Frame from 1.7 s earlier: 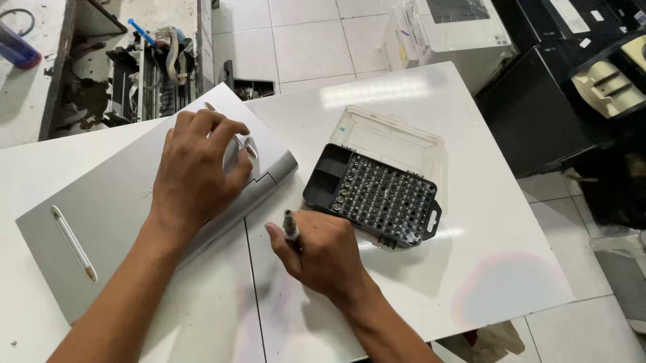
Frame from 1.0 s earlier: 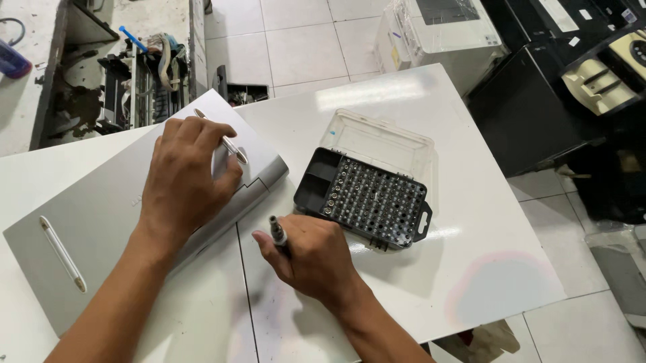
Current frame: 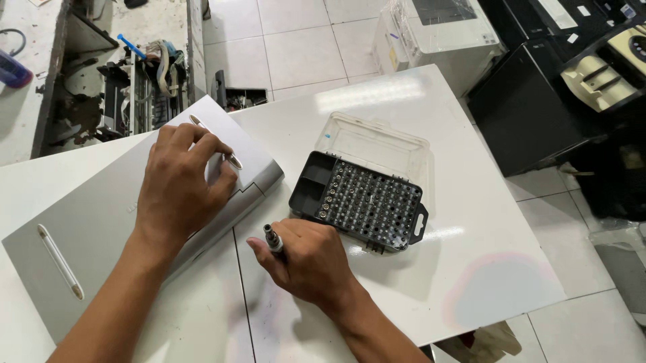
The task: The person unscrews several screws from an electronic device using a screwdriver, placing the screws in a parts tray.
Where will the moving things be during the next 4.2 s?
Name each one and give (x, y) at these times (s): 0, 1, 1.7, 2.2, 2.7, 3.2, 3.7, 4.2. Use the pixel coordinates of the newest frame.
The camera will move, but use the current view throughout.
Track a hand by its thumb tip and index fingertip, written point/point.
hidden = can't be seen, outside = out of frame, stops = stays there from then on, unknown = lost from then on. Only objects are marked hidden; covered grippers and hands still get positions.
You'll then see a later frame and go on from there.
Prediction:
precision screwdriver: (275, 243) (274, 244) (278, 247) (270, 239) (254, 254) (254, 253) (265, 240) (269, 237)
silver Canon portable printer: (138, 220) (138, 220) (138, 220) (138, 220) (138, 220) (138, 220) (138, 220) (151, 208)
small metal screwdriver bit: hidden hidden hidden (178, 250) (196, 258) (201, 253) (213, 224) (226, 220)
left hand: (222, 165)/(225, 153) (362, 181)/(342, 176) (364, 174)/(361, 167) (166, 256)/(159, 251) (179, 270)/(173, 258) (187, 266)/(180, 255) (191, 272)/(165, 199) (179, 255)/(180, 247)
right hand: (251, 242)/(286, 253) (261, 240)/(285, 253) (265, 240)/(289, 253) (252, 250)/(269, 238) (235, 263)/(260, 258) (240, 258)/(261, 255) (252, 247)/(269, 250) (255, 243)/(273, 248)

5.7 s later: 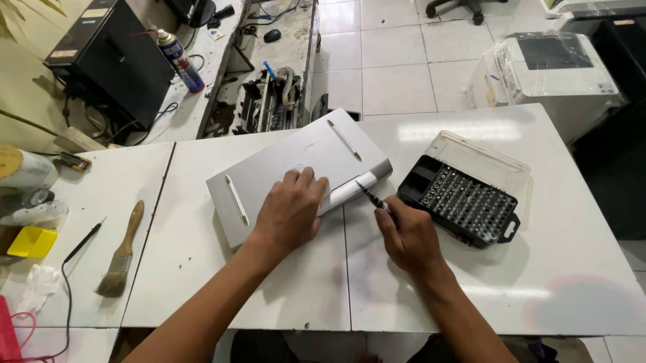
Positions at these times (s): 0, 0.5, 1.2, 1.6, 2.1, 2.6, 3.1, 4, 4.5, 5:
precision screwdriver: (385, 207) (399, 221) (393, 208) (392, 203) (390, 199) (392, 204) (394, 205) (390, 208) (385, 229) (389, 219)
small metal screwdriver bit: (360, 187) (378, 189) (375, 185) (375, 185) (374, 183) (374, 182) (375, 181) (372, 182) (371, 199) (371, 192)
left hand: (314, 215)/(322, 183) (343, 206)/(353, 156) (340, 201)/(355, 153) (341, 202)/(355, 153) (340, 202)/(355, 154) (339, 203)/(355, 155) (338, 206)/(357, 155) (339, 203)/(354, 153) (330, 220)/(356, 168) (344, 209)/(360, 149)
right hand: (380, 210)/(380, 217) (399, 230)/(395, 207) (391, 214)/(389, 199) (391, 210)/(387, 197) (388, 206)/(388, 199) (396, 206)/(395, 206) (392, 206)/(395, 212) (393, 215)/(394, 208) (385, 236)/(390, 227) (392, 220)/(382, 222)

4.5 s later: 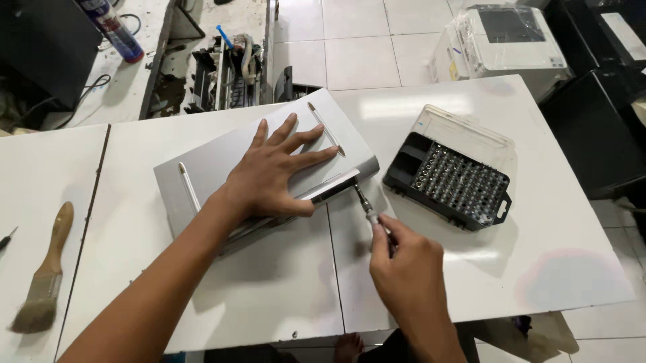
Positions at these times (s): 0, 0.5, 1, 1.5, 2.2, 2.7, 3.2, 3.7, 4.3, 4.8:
precision screwdriver: (373, 219) (377, 208) (375, 203) (373, 200) (408, 217) (398, 222) (390, 246) (393, 244) (413, 232) hidden
small metal screwdriver bit: (356, 187) (356, 179) (355, 178) (353, 174) (390, 174) (380, 179) hidden hidden hidden hidden
left hand: (310, 212)/(337, 152) (326, 199)/(340, 129) (327, 197)/(336, 128) (326, 196)/(334, 127) (337, 207)/(340, 127) (381, 173)/(383, 174) (466, 180)/(466, 182) (470, 189)/(467, 204) (447, 183)/(452, 170) (465, 214)/(462, 204)
right hand: (375, 228)/(378, 216) (382, 210)/(369, 211) (377, 208)/(376, 199) (379, 211)/(373, 193) (409, 222)/(400, 223) (401, 226)/(391, 229) (376, 236)/(383, 250) (378, 233)/(392, 251) (401, 220)/(393, 229) (406, 244)/(399, 210)

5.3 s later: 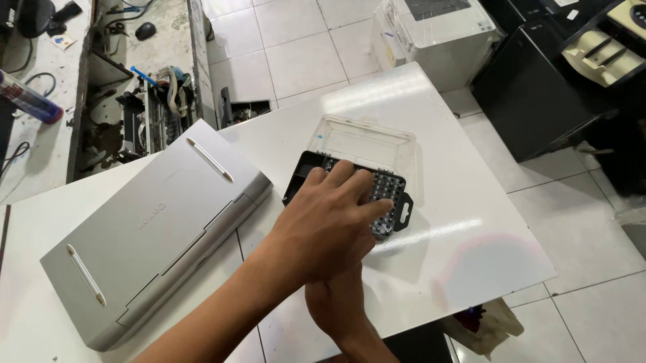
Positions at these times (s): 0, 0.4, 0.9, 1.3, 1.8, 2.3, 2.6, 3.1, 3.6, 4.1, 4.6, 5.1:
precision screwdriver: hidden hidden (288, 218) (287, 216) (287, 216) (300, 233) (309, 245) (291, 254) (280, 269) (292, 258) (299, 248) (296, 252)
small metal screwdriver bit: hidden hidden hidden hidden hidden hidden (258, 223) (243, 230) (228, 246) (227, 254) (232, 217) (242, 227)
left hand: (358, 227)/(382, 212) (350, 214)/(363, 208) (374, 231)/(368, 245) (370, 217)/(364, 237) (361, 212)/(371, 230) (364, 219)/(362, 220) (238, 222)/(244, 220) (226, 228)/(231, 230) (215, 241)/(224, 245) (218, 250)/(225, 251) (230, 219)/(226, 212) (241, 233)/(240, 214)
right hand: (316, 256)/(307, 230) (316, 266)/(331, 287) (315, 261)/(314, 243) (300, 257)/(302, 238) (302, 263)/(305, 256) (318, 253)/(318, 268) (314, 253)/(302, 256) (297, 263)/(290, 254) (283, 275)/(278, 274) (296, 265)/(287, 260) (304, 256)/(295, 252) (300, 260)/(293, 257)

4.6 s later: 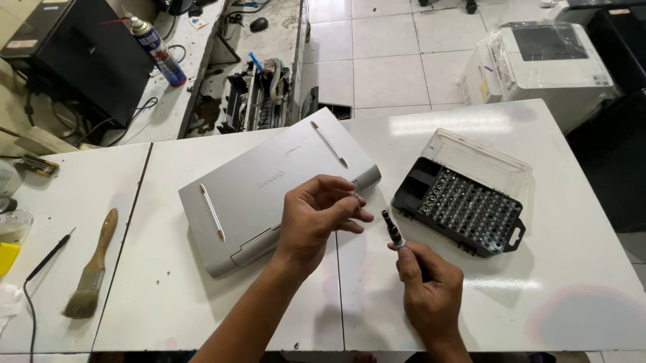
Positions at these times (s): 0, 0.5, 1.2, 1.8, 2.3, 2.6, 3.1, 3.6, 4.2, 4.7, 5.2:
precision screwdriver: (399, 243) (396, 246) (394, 247) (393, 246) (394, 245) (396, 241) (398, 241) (398, 241) (389, 235) (379, 227) (379, 216)
small metal screwdriver bit: (357, 199) (368, 208) (373, 208) (372, 213) (376, 217) (378, 205) (379, 204) (378, 203) (368, 199) (360, 199) (359, 196)
left hand: (356, 200)/(353, 193) (369, 213)/(367, 197) (376, 215)/(376, 199) (371, 210)/(371, 201) (373, 210)/(374, 206) (300, 239)/(304, 191) (280, 232)/(288, 225) (290, 230)/(287, 215) (313, 218)/(327, 159) (315, 213)/(332, 158) (318, 214)/(333, 158)
right hand: (404, 251)/(392, 246) (400, 254)/(390, 250) (399, 255)/(389, 248) (398, 254)/(390, 245) (398, 253)/(394, 245) (402, 251)/(392, 243) (402, 252)/(393, 245) (403, 251)/(392, 246) (390, 244)/(389, 231) (381, 231)/(377, 215) (375, 223)/(373, 207)

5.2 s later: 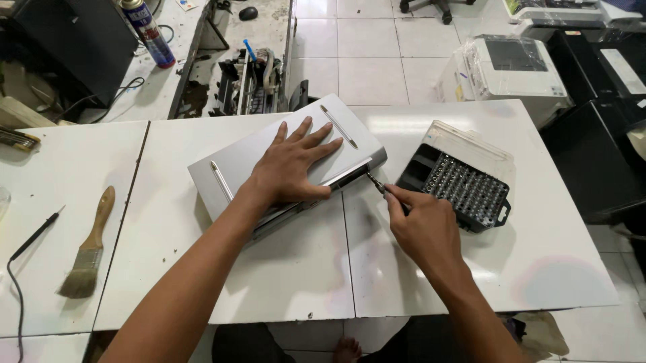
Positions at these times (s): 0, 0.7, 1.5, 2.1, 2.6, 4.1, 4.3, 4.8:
right hand: (384, 200)/(381, 187) (387, 200)/(383, 186) (389, 198)/(385, 185) (392, 198)/(387, 187) (384, 199)/(384, 189) (386, 195)/(395, 191) (385, 194)/(385, 205) (382, 197)/(394, 193)

